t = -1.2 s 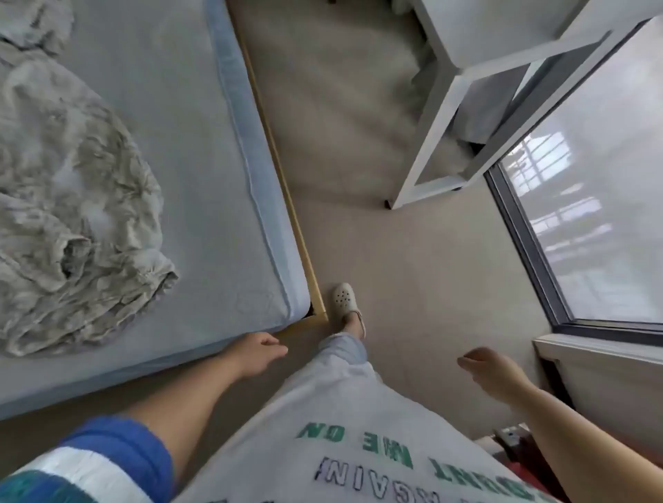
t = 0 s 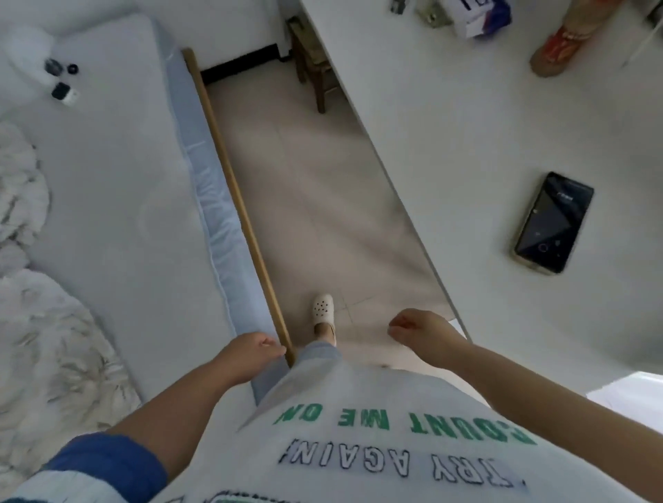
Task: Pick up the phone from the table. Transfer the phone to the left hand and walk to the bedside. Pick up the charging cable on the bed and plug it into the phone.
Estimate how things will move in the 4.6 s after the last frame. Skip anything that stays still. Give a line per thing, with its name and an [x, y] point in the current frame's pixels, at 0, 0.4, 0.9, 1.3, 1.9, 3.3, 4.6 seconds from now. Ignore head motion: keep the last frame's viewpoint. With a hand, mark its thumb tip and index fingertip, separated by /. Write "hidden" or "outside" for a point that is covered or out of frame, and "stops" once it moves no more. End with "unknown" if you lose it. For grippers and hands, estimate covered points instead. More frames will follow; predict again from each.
smartphone in a clear case: [554, 223] [554, 223] [552, 221] [435, 170] [213, 135] [84, 92] [90, 103]
white charging cable: hidden [169, 48] [169, 48] [169, 48] [169, 48] [169, 48] [129, 96]
left hand: [286, 351]/[280, 356] [305, 216]/[299, 221] [298, 230]/[292, 236] [315, 218]/[311, 227] [200, 93]/[222, 122] [67, 63]/[75, 88] [61, 90]/[83, 98]
right hand: [388, 330]/[389, 334] [482, 204]/[516, 202] [512, 211]/[576, 232] [423, 156]/[428, 175] [176, 102]/[213, 139] [94, 16]/[106, 15] [62, 79]/[62, 73]

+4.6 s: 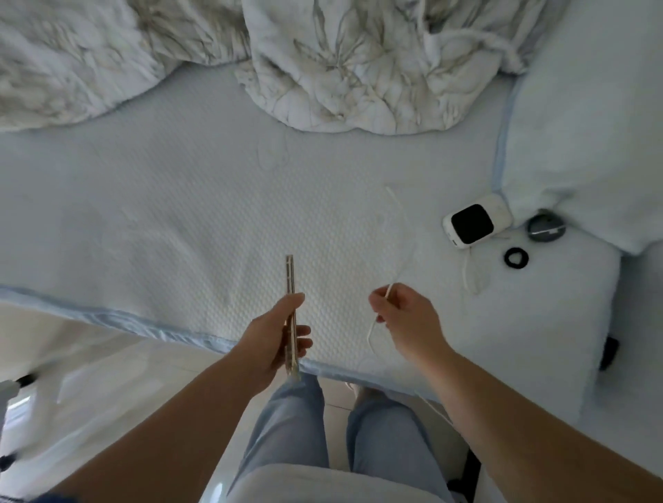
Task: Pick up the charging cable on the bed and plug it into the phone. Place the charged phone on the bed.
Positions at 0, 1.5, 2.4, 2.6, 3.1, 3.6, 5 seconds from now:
smartphone in a clear case: [291, 316] [357, 463] [386, 363] [391, 353] [402, 353] [391, 352] [518, 480]
white charging cable: [371, 337] [357, 477] outside outside outside outside [371, 476]
left hand: [307, 298]/[306, 311] [401, 454]/[394, 412] [394, 313]/[410, 322] [398, 310]/[401, 309] [407, 308]/[419, 316] [389, 319]/[403, 329] [500, 450]/[512, 485]
right hand: [368, 297]/[370, 308] [607, 352]/[530, 366] outside outside outside outside outside/[520, 496]

